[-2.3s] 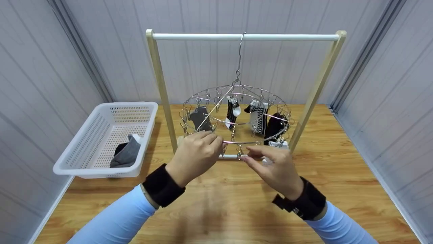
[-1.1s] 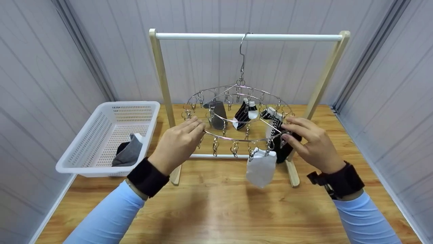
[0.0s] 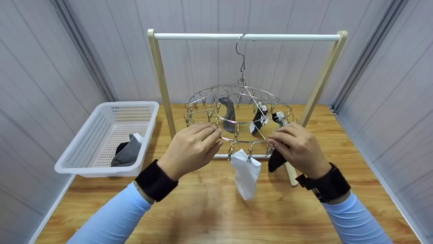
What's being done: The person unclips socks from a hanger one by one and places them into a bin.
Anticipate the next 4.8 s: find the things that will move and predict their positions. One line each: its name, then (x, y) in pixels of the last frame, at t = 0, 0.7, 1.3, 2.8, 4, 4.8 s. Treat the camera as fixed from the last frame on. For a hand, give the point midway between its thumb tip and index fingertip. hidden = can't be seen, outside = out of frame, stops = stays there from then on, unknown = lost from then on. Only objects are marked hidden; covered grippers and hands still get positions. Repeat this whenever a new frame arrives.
white sock: (246, 174) (246, 174) (246, 174) (246, 174) (237, 171) (227, 177)
left hand: (220, 135) (208, 134) (209, 133) (210, 145) (234, 165) (225, 171)
right hand: (267, 137) (260, 139) (244, 155) (236, 151) (236, 148) (240, 148)

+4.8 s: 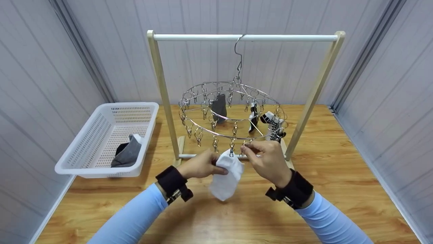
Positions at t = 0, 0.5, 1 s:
white sock: (227, 176) (201, 172) (165, 152)
left hand: (225, 171) (199, 167) (164, 146)

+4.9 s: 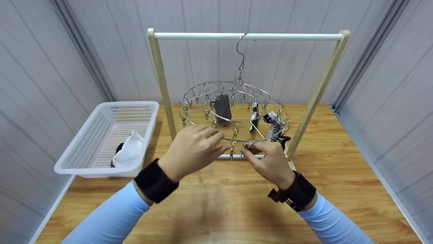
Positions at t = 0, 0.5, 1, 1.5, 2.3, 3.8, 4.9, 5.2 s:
round metal clip hanger: (235, 113) (236, 113) (237, 113) (236, 112) (237, 113) (240, 112) stops
left hand: (223, 140) (214, 137) (206, 136) (201, 133) (197, 129) (216, 132) (213, 130) (213, 129)
right hand: (240, 149) (238, 152) (257, 143) (284, 126) (278, 130) (258, 139) (241, 150) (240, 149)

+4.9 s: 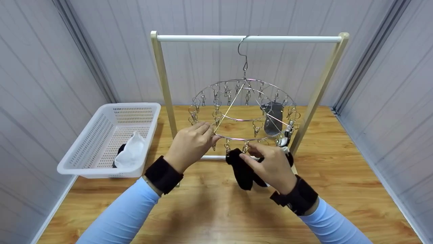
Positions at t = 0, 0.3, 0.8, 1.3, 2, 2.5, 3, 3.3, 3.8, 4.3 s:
round metal clip hanger: (244, 111) (244, 112) (242, 113) (233, 113) (232, 113) (231, 113) (230, 113) (230, 113) (231, 114) hidden
plain black sock: (242, 169) (242, 169) (242, 169) (242, 169) (242, 169) (246, 166) (242, 167) (227, 168) (201, 163) hidden
left hand: (215, 131) (214, 130) (214, 131) (216, 148) (236, 159) (241, 159) (237, 162) (224, 163) (198, 158) unknown
right hand: (242, 150) (241, 150) (243, 150) (245, 149) (245, 148) (244, 147) (247, 145) (248, 146) (251, 146) unknown

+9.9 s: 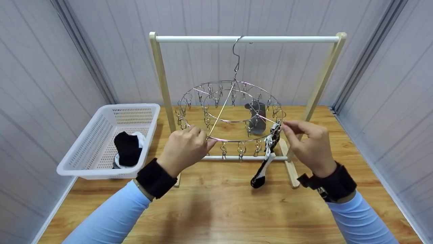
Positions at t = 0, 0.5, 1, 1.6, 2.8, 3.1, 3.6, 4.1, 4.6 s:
round metal clip hanger: (231, 113) (233, 113) (234, 113) (238, 113) (240, 112) (239, 112) (240, 113) (240, 113) (235, 113)
left hand: (205, 142) (199, 136) (195, 129) (198, 126) (214, 133) stops
right hand: (281, 126) (278, 123) (277, 127) (272, 133) (266, 138) (256, 150) (241, 150) (237, 152) (237, 152)

